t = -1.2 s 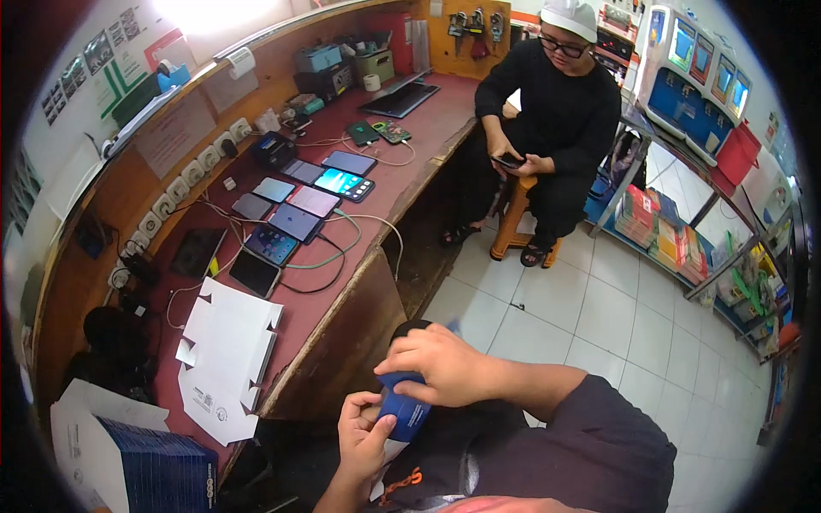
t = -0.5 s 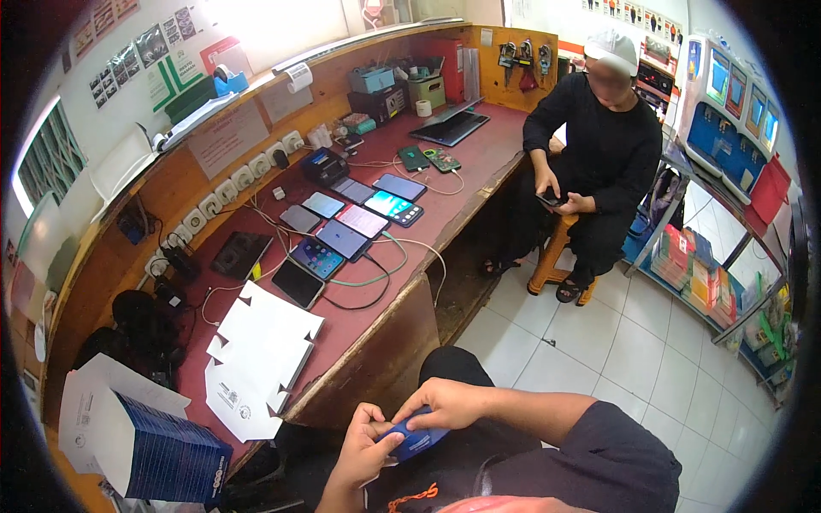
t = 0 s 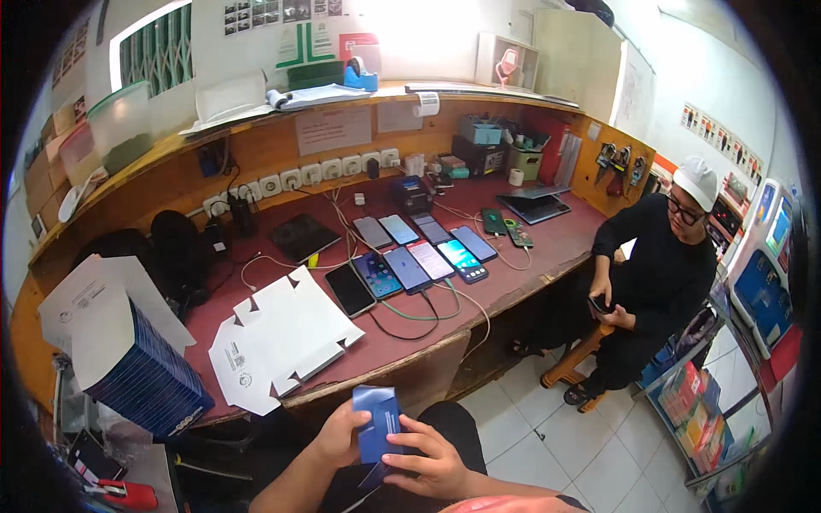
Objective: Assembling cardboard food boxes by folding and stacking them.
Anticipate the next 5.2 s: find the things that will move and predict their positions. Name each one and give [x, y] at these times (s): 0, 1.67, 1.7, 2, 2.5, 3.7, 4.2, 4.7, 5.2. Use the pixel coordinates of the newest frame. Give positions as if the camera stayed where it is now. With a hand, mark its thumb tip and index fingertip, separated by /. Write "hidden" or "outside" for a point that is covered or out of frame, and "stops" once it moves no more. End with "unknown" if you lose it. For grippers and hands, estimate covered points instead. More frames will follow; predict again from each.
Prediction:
blue and white cardboard food box: [378, 430] [423, 424] [425, 426] [425, 432] [421, 437] [396, 434] [403, 417] [430, 402] [401, 402]
left hand: [374, 415]/[379, 403] [425, 430]/[433, 421] [434, 439]/[443, 431] [455, 470]/[458, 442] [408, 414]/[428, 410] [423, 455]/[427, 433] [390, 479]/[395, 469] [386, 475]/[391, 464] [401, 468]/[379, 469]
right hand: [389, 480]/[385, 459] [441, 446]/[449, 400] [437, 444]/[446, 398] [447, 429]/[446, 400] [462, 437]/[451, 430] [431, 475]/[428, 428] [442, 445]/[434, 427] [465, 432]/[471, 422] [417, 459]/[421, 443]

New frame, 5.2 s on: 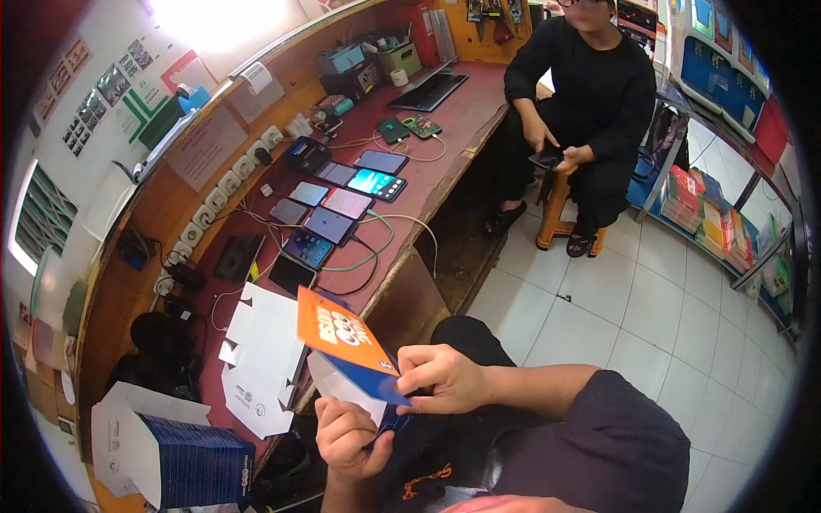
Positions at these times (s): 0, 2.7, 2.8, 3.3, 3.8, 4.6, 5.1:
blue and white cardboard food box: [357, 366] [287, 320] [288, 318] [286, 313] [279, 326] stops
left hand: [394, 428]/[374, 438] outside [249, 496]/[220, 455] [389, 373]/[379, 331] [276, 398]/[262, 388] [288, 394]/[263, 382] [295, 399]/[279, 385]
right hand: [403, 413]/[396, 397] [324, 301]/[312, 278] [322, 303]/[310, 282] [321, 300]/[310, 279] [319, 312]/[305, 292] [317, 314]/[305, 283] [319, 311]/[305, 281]

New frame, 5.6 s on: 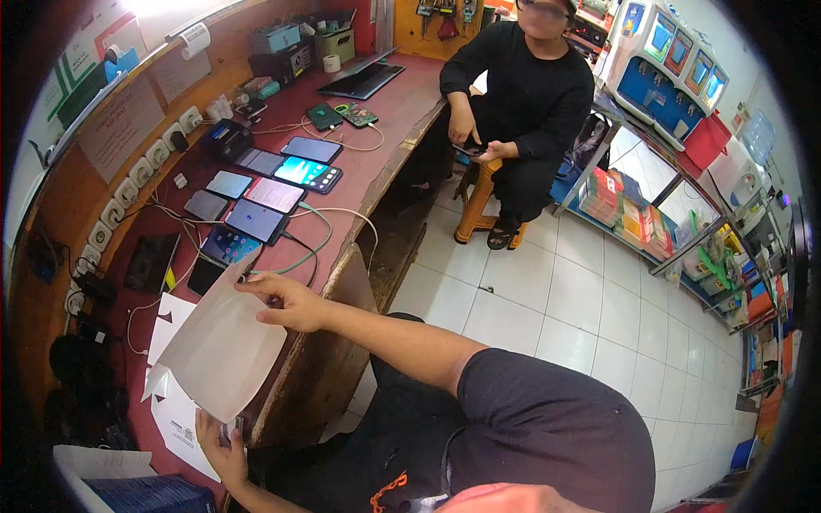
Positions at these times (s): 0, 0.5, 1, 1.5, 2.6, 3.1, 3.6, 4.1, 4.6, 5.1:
blue and white cardboard food box: [218, 344] [221, 347] [221, 347] [226, 351] [222, 340] [223, 343] [218, 329] [221, 336] [230, 330] [232, 326]
left hand: [236, 427]/[217, 413] [234, 429]/[219, 413] [209, 428]/[203, 414] [210, 424]/[200, 410] [200, 416]/[204, 416] [199, 414]/[201, 417] [203, 415]/[198, 413] [213, 411]/[210, 415] [215, 407]/[214, 411] [224, 407]/[221, 408]
right hand: [260, 322]/[239, 287] [259, 323]/[238, 291] [261, 319]/[240, 286] [260, 322]/[237, 293] [255, 320]/[235, 290] [254, 319]/[235, 289] [256, 315]/[237, 280] [263, 318]/[243, 279] [267, 309]/[249, 280] [267, 297]/[254, 274]

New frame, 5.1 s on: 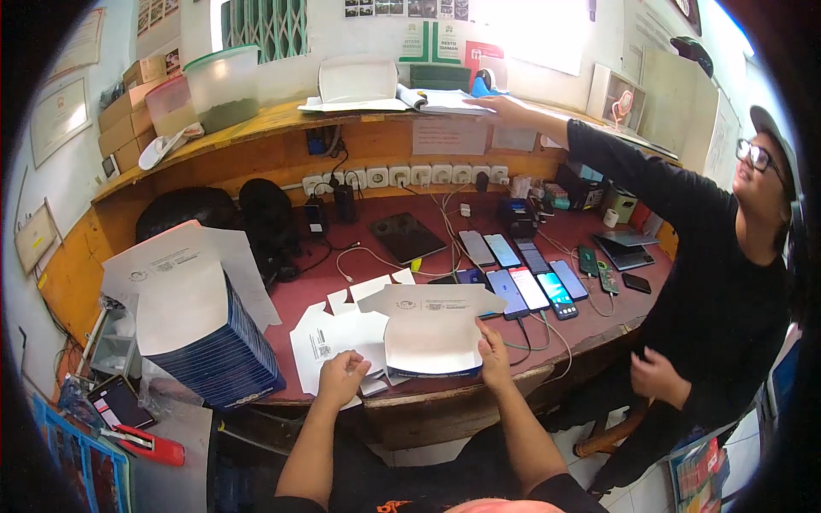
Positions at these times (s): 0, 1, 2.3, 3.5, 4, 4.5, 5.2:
blue and white cardboard food box: [432, 332] [189, 269] [154, 282] [170, 273] [168, 269] [176, 280] [176, 282]
left hand: [368, 363]/[359, 361] [145, 323]/[142, 291] [198, 332]/[183, 315] [192, 280]/[179, 291] [204, 291]/[200, 290] [158, 270]/[157, 283] [141, 315]/[131, 285]
right hand: [475, 342]/[477, 321] [236, 252]/[236, 216] [228, 328]/[206, 287] [222, 329]/[211, 322] [232, 295]/[216, 277] [228, 308]/[218, 274] [207, 282]/[213, 255]

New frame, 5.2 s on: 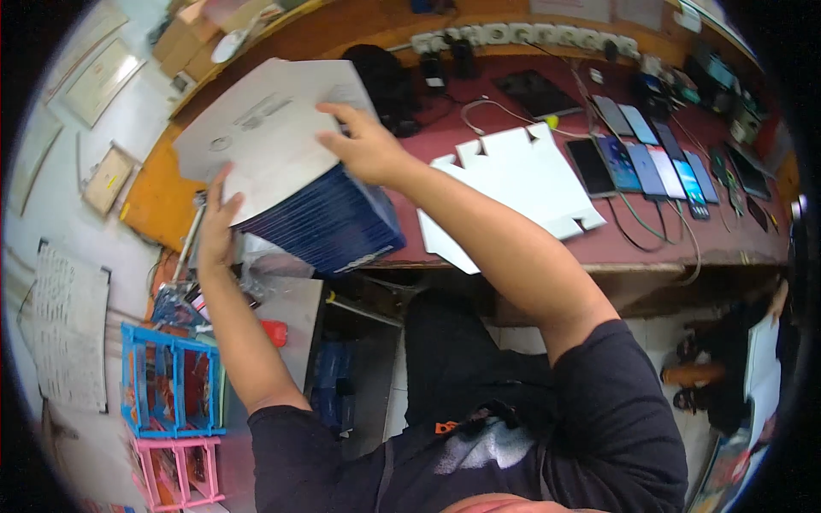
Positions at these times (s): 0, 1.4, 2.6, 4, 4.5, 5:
left hand: [239, 194]/[225, 167] [513, 224]/[515, 214] [511, 225]/[511, 216] [509, 211]/[514, 208] stops
right hand: [319, 138]/[323, 109] [591, 375]/[593, 387] stops

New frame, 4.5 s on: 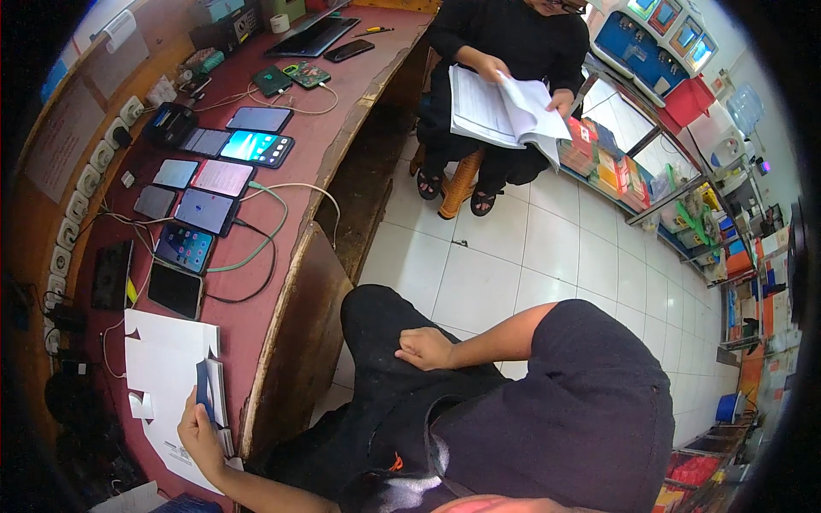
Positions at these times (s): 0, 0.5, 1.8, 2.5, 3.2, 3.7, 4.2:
blue and white cardboard food box: [172, 382] [171, 384] [172, 381] [114, 455] [231, 487] outside [296, 502]
left hand: [199, 404]/[197, 390] [199, 404]/[199, 390] [201, 402]/[198, 386] [158, 490]/[149, 487] outside outside [286, 504]/[305, 489]
right hand: [398, 355]/[413, 351] [398, 355]/[413, 351] [399, 351]/[414, 347] [378, 334]/[387, 334] outside outside [278, 487]/[237, 461]

